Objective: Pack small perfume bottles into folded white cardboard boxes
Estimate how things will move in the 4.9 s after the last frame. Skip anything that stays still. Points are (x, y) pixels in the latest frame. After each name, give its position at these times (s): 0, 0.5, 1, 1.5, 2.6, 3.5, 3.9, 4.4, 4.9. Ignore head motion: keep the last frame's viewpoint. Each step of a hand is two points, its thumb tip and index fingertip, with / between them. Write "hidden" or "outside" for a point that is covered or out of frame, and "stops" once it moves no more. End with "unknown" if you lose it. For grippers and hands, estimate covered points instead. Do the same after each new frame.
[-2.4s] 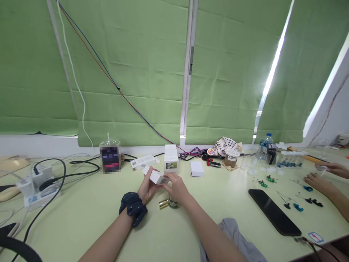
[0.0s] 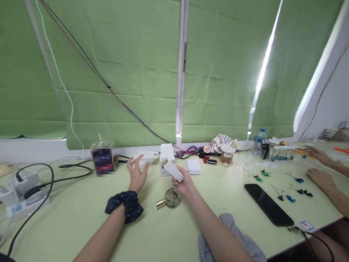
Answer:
white cardboard insert: (174, 171) (171, 176) (181, 169) (196, 163) stops
round yellowish perfume bottle with gold cap: (172, 198) (172, 198) (172, 198) (172, 198) (161, 188) (143, 182) stops
round pink perfume bottle with gold cap: hidden hidden (165, 178) (166, 184) (155, 179) (143, 178) stops
white perfume carton with green picture: (166, 167) (166, 167) (166, 167) (166, 167) (166, 167) (164, 169) (169, 181) (177, 183) (177, 182)
left hand: (149, 162)/(143, 156) (162, 171)/(169, 172) (164, 174)/(166, 174) (167, 178)/(165, 178) (164, 190)/(160, 173) (165, 184)/(166, 170) (169, 185)/(165, 167) (177, 191)/(182, 176) (182, 195)/(180, 175)
right hand: (177, 167)/(175, 166) (177, 171)/(178, 162) (188, 164)/(190, 157) (194, 169)/(201, 162) (158, 189)/(166, 181) (166, 176)/(173, 164) (174, 182)/(170, 176) (181, 180)/(180, 177) (181, 179)/(183, 172)

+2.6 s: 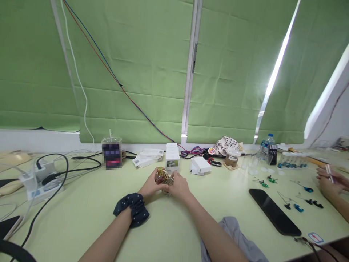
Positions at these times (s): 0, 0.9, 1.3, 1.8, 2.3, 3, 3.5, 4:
round yellowish perfume bottle with gold cap: (167, 184) (150, 177) stops
round pink perfume bottle with gold cap: (160, 176) (149, 174) stops
white perfume carton with green picture: (172, 163) (171, 166) (176, 178) (182, 181) (183, 180) (180, 172) (181, 176) (178, 168)
left hand: (168, 187)/(165, 170) (170, 181)/(171, 168) (173, 183)/(170, 165) (181, 189)/(186, 175) (186, 193)/(184, 174) (185, 178)/(178, 167) (186, 183)/(179, 174) (177, 167)/(184, 165)
right hand: (163, 185)/(170, 178) (170, 174)/(177, 162) (178, 180)/(175, 174) (185, 179)/(184, 176) (185, 178)/(187, 171) (188, 171)/(185, 175) (184, 176)/(181, 169) (176, 170)/(178, 166)

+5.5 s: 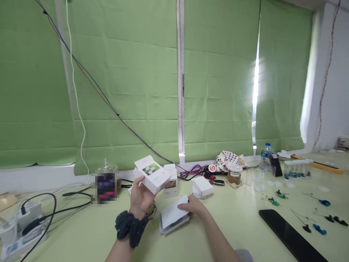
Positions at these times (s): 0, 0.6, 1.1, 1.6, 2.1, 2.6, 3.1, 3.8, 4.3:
white perfume carton with green picture: (152, 174) (165, 182) (167, 182) (140, 174) (128, 182) stops
white cardboard insert: hidden (171, 221) (171, 221) (171, 221) (178, 217) (177, 215) (177, 219) (181, 221) (199, 168)
left hand: (146, 175)/(154, 165) (160, 178)/(165, 174) (165, 179)/(170, 181) (141, 169)/(137, 167) (174, 216)/(174, 204) (174, 212)/(173, 205) (169, 211)/(168, 204) (179, 232)/(181, 214) (173, 219)/(174, 210)

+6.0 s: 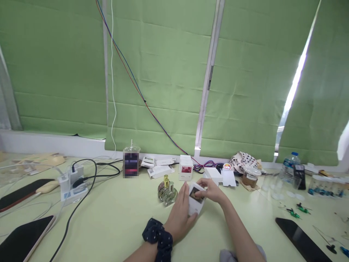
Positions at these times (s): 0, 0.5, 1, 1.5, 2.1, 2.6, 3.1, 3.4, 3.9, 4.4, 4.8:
white perfume carton with yellow-brown picture: (196, 198) (196, 200) (196, 198) (195, 200) (187, 190) (180, 186) (172, 176) (173, 175) (183, 173) (192, 177) (192, 179)
white cardboard insert: hidden hidden hidden hidden hidden (196, 195) (196, 175) (195, 169) (209, 166) (214, 164) (214, 164)
round pale yellow perfume bottle with gold cap: hidden hidden hidden hidden (202, 197) (203, 197) (194, 195) (190, 198) stops
left hand: (191, 211)/(188, 185) (188, 215)/(189, 189) (187, 218)/(189, 190) (196, 212)/(189, 188) (182, 191)/(178, 181) (172, 183)/(167, 176) (161, 175)/(158, 172) (165, 174)/(160, 173) (177, 181)/(170, 174) (183, 182)/(176, 169) (185, 183)/(176, 168)
right hand: (195, 193)/(196, 187) (197, 193)/(201, 188) (198, 194)/(199, 191) (197, 190)/(196, 192) (197, 187)/(196, 188) (199, 190)/(199, 195) (193, 194)/(195, 188) (188, 192)/(191, 181) (214, 168)/(215, 173) (199, 175)/(195, 173) (203, 172)/(199, 172)

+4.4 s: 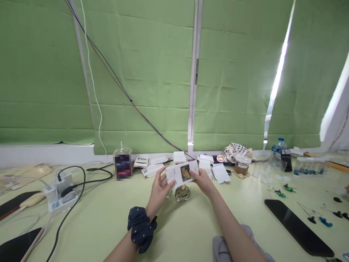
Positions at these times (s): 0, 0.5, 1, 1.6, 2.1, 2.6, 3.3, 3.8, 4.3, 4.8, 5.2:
white perfume carton with yellow-brown picture: (183, 173) (184, 175) (159, 147) (164, 159) stops
round pale yellow perfume bottle with gold cap: (183, 194) (183, 194) (183, 194) (182, 190) (171, 191) stops
white perfume carton with red picture: (179, 158) (179, 158) (179, 158) (185, 161) (185, 159) (203, 174) (202, 182) (197, 182) (197, 184) (194, 175) (182, 158)
left hand: (174, 179)/(167, 167) (175, 180)/(167, 167) (157, 150)/(151, 148) (181, 162)/(181, 160) (185, 155)/(182, 151) (203, 184)/(199, 172) (203, 191)/(198, 175) (195, 192)/(192, 174) (198, 194)/(191, 176) (198, 175)/(190, 161) (187, 159)/(168, 148)
right hand: (190, 171)/(187, 169) (193, 168)/(191, 167) (191, 174)/(193, 177) (181, 198)/(182, 191) (171, 203)/(172, 192) (201, 169)/(200, 172) (202, 182)/(199, 175) (207, 183)/(202, 178) (200, 176)/(202, 181) (196, 177)/(194, 178) (200, 176)/(200, 176)

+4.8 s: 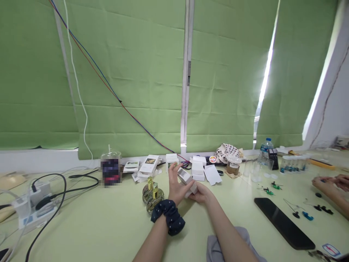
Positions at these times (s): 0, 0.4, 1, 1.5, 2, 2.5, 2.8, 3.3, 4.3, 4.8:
white perfume carton with red picture: (186, 179) (171, 163) (183, 173) (180, 173) (169, 149) (137, 161) stops
white cardboard insert: (192, 189) (191, 184) (184, 199) (184, 199) (184, 199) (184, 199) (189, 196) (187, 196) (185, 195) (185, 193)
left hand: (191, 179)/(182, 164) (178, 163)/(159, 152) (182, 179)/(186, 163) (177, 181)/(186, 165) (166, 156)/(169, 153) (178, 177)/(178, 166) (187, 200)/(185, 190) (176, 190)/(178, 194) (185, 207)/(180, 194) (185, 206)/(178, 196)
right hand: (189, 180)/(187, 181) (193, 178)/(193, 179) (190, 172)/(188, 168) (185, 179)/(186, 169) (197, 173)/(198, 172) (193, 185)/(193, 187) (194, 187)/(193, 188) (188, 189)/(190, 187) (188, 188)/(189, 188) (188, 193)/(190, 191)

